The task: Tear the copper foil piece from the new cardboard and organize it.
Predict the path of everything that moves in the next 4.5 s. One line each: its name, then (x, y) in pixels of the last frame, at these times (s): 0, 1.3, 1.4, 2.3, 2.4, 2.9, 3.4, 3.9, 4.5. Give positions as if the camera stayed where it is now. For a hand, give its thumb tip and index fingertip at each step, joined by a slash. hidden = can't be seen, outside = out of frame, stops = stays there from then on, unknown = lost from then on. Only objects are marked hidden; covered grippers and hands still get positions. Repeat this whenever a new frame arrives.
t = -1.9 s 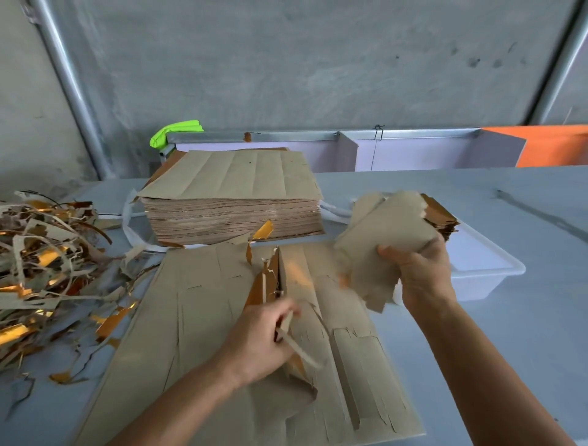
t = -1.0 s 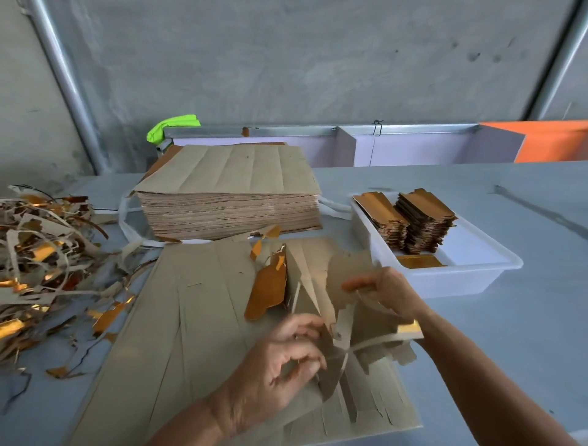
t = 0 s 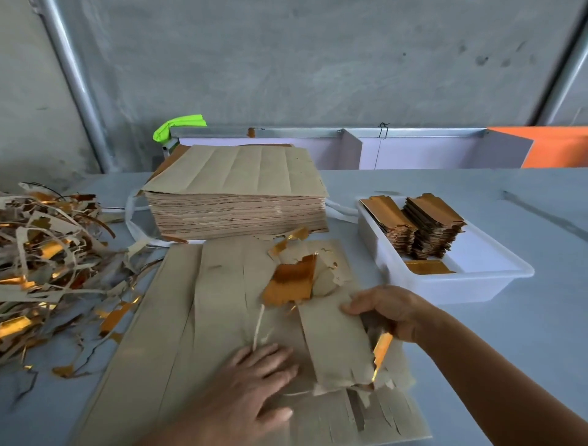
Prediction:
bunch of die-cut cardboard pieces: (354, 338) (324, 320) (337, 321) (366, 292) (369, 285) (393, 316) (375, 309) (368, 311) (378, 308)
left hand: (294, 418)/(298, 399) (331, 373)/(314, 339) (314, 378)/(300, 369) (382, 383)/(359, 343) (357, 378)/(356, 368) (302, 290)/(282, 307) (315, 282)/(311, 291) (323, 288)/(313, 261) (302, 281)/(287, 272)
right hand: (341, 316)/(342, 311) (322, 297)/(325, 297) (334, 296)/(337, 296) (374, 273)/(360, 271) (380, 266)/(375, 263) (397, 293)/(403, 269) (384, 283)/(370, 272) (370, 292)/(362, 276) (370, 282)/(370, 267)

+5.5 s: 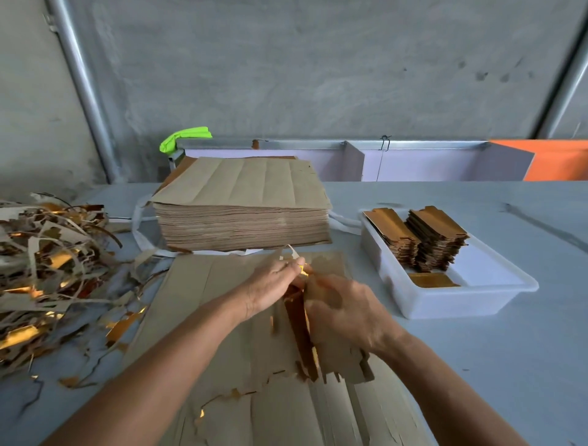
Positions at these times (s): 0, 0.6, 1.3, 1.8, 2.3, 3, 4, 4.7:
bunch of die-cut cardboard pieces: (338, 331) (331, 329) (346, 295) (375, 311) (329, 326) (346, 299) (315, 327) (326, 335)
torn copper-foil cardboard sheet: (262, 345) (267, 347) (271, 347) (271, 342) (250, 342) (263, 335) (270, 341) (274, 359)
left hand: (301, 258)/(314, 270) (303, 257)/(325, 268) (343, 345)/(314, 307) (294, 334)/(285, 330) (251, 308)/(231, 273) (295, 343)/(300, 347) (293, 299)/(296, 309) (286, 285)/(279, 249)
right hand: (309, 299)/(310, 287) (319, 299)/(315, 312) (362, 274)/(354, 271) (382, 290)/(395, 261) (326, 293)/(320, 298) (345, 261)/(345, 271) (300, 279)/(302, 285) (320, 295)/(315, 308)

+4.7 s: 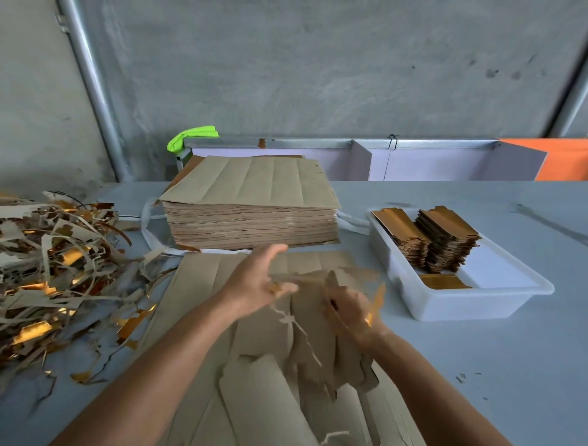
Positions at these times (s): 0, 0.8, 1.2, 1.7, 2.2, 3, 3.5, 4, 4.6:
bunch of die-cut cardboard pieces: (335, 336) (360, 286) (369, 280) (341, 275) (419, 228) (358, 312) (314, 323) (326, 306) (318, 325)
torn copper-foil cardboard sheet: (285, 359) (313, 354) (310, 350) (316, 362) (320, 360) (254, 400) (254, 400) (254, 400) (251, 410)
small foil-backed cardboard cutout: hidden (370, 386) (336, 415) stops
left hand: (295, 284)/(288, 249) (247, 248)/(250, 246) (288, 271)/(253, 216) (321, 342)/(305, 326) (298, 342)/(281, 341) (201, 312)/(195, 270) (222, 357)/(254, 320) (169, 350)/(196, 306) (267, 400)/(275, 348)
right hand: (329, 295)/(325, 308) (369, 278)/(371, 287) (371, 281)/(375, 288) (350, 272)/(358, 283) (435, 216)/(431, 220) (369, 298)/(375, 249) (321, 313)/(317, 284) (338, 312)/(324, 246) (320, 316)/(300, 314)

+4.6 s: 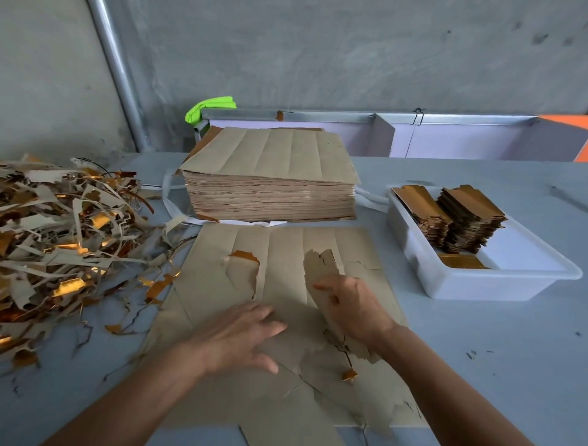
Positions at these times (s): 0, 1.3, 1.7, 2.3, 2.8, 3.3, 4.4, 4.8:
bunch of die-cut cardboard pieces: (333, 296) (347, 273) (341, 266) (347, 264) (331, 264) (331, 258) (336, 268) (354, 261)
torn copper-foil cardboard sheet: (266, 368) (259, 364) (259, 364) (259, 364) (259, 364) (259, 364) (277, 320) (259, 316)
small foil-backed cardboard cutout: (347, 379) (347, 379) (347, 379) (347, 379) (347, 379) (342, 351) (333, 272) hidden
left hand: (281, 360)/(289, 315) (252, 268)/(254, 258) (327, 299)/(299, 281) (284, 259)/(286, 264) (309, 258)/(309, 252) (323, 336)/(314, 317) (302, 246)/(313, 247) (279, 251)/(290, 249)
right hand: (335, 288)/(315, 285) (355, 248)/(353, 253) (351, 238)/(342, 243) (351, 257)/(343, 239) (311, 254)/(311, 246) (331, 245)/(331, 242) (309, 242)/(314, 259) (349, 235)/(353, 251)

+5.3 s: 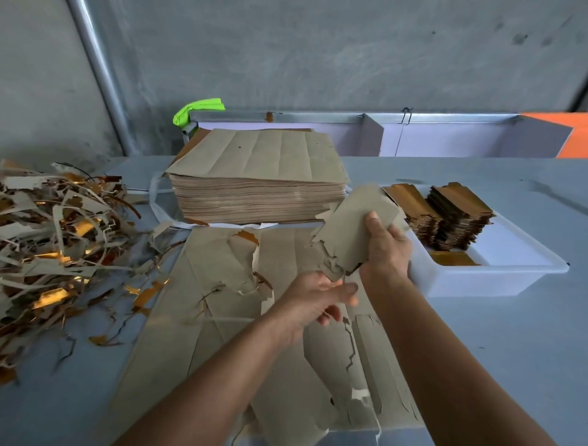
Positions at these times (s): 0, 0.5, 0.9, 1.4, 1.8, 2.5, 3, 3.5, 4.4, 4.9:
bunch of die-cut cardboard pieces: (356, 230) (371, 274) (308, 322) (354, 268) (363, 257) (348, 305) (340, 338) (349, 349) (337, 344) (339, 304)
torn copper-foil cardboard sheet: (271, 354) (271, 354) (282, 355) (268, 281) (270, 234) (270, 274) (274, 269) (270, 289) (265, 277) (244, 278)
left hand: (357, 284)/(348, 291) (258, 268)/(230, 255) (259, 288)/(224, 287) (237, 221)/(242, 213) (232, 189)/(240, 178) (231, 205)/(240, 202) (227, 229)/(213, 239) (264, 226)/(267, 233) (292, 250)/(293, 257) (294, 273)/(295, 270)
right hand: (370, 212)/(367, 215) (376, 251)/(390, 238) (312, 299)/(323, 274) (363, 257)/(367, 228) (364, 240)/(352, 229) (325, 284)/(319, 283) (310, 293)/(306, 298) (317, 310)/(310, 313) (320, 299)/(319, 311) (316, 269)/(315, 289)

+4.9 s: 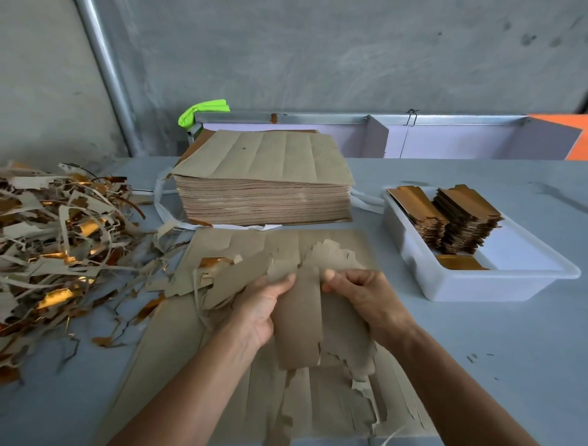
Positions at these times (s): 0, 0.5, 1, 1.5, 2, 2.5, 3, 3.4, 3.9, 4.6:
bunch of die-cut cardboard pieces: (345, 308) (339, 312) (366, 301) (360, 290) (369, 280) (378, 280) (353, 274) (400, 274) (418, 271) (358, 299)
torn copper-foil cardboard sheet: (248, 280) (229, 280) (217, 282) (230, 279) (264, 271) (256, 267) (265, 269) (260, 268) (243, 255) (302, 285)
left hand: (299, 276)/(300, 272) (269, 271)/(269, 289) (252, 297)/(253, 291) (290, 280)/(288, 286) (285, 306)/(281, 304) (259, 279)/(265, 278) (305, 304)/(301, 302) (281, 310)/(279, 303) (258, 296)/(256, 282) (283, 322)/(287, 308)
right hand: (322, 273)/(320, 293) (346, 283)/(348, 295) (391, 281)/(394, 254) (384, 271)/(374, 257) (363, 273)/(374, 253) (372, 270)/(378, 250) (351, 266)/(359, 250) (408, 260)/(413, 247) (414, 256)/(424, 244) (332, 282)/(341, 284)

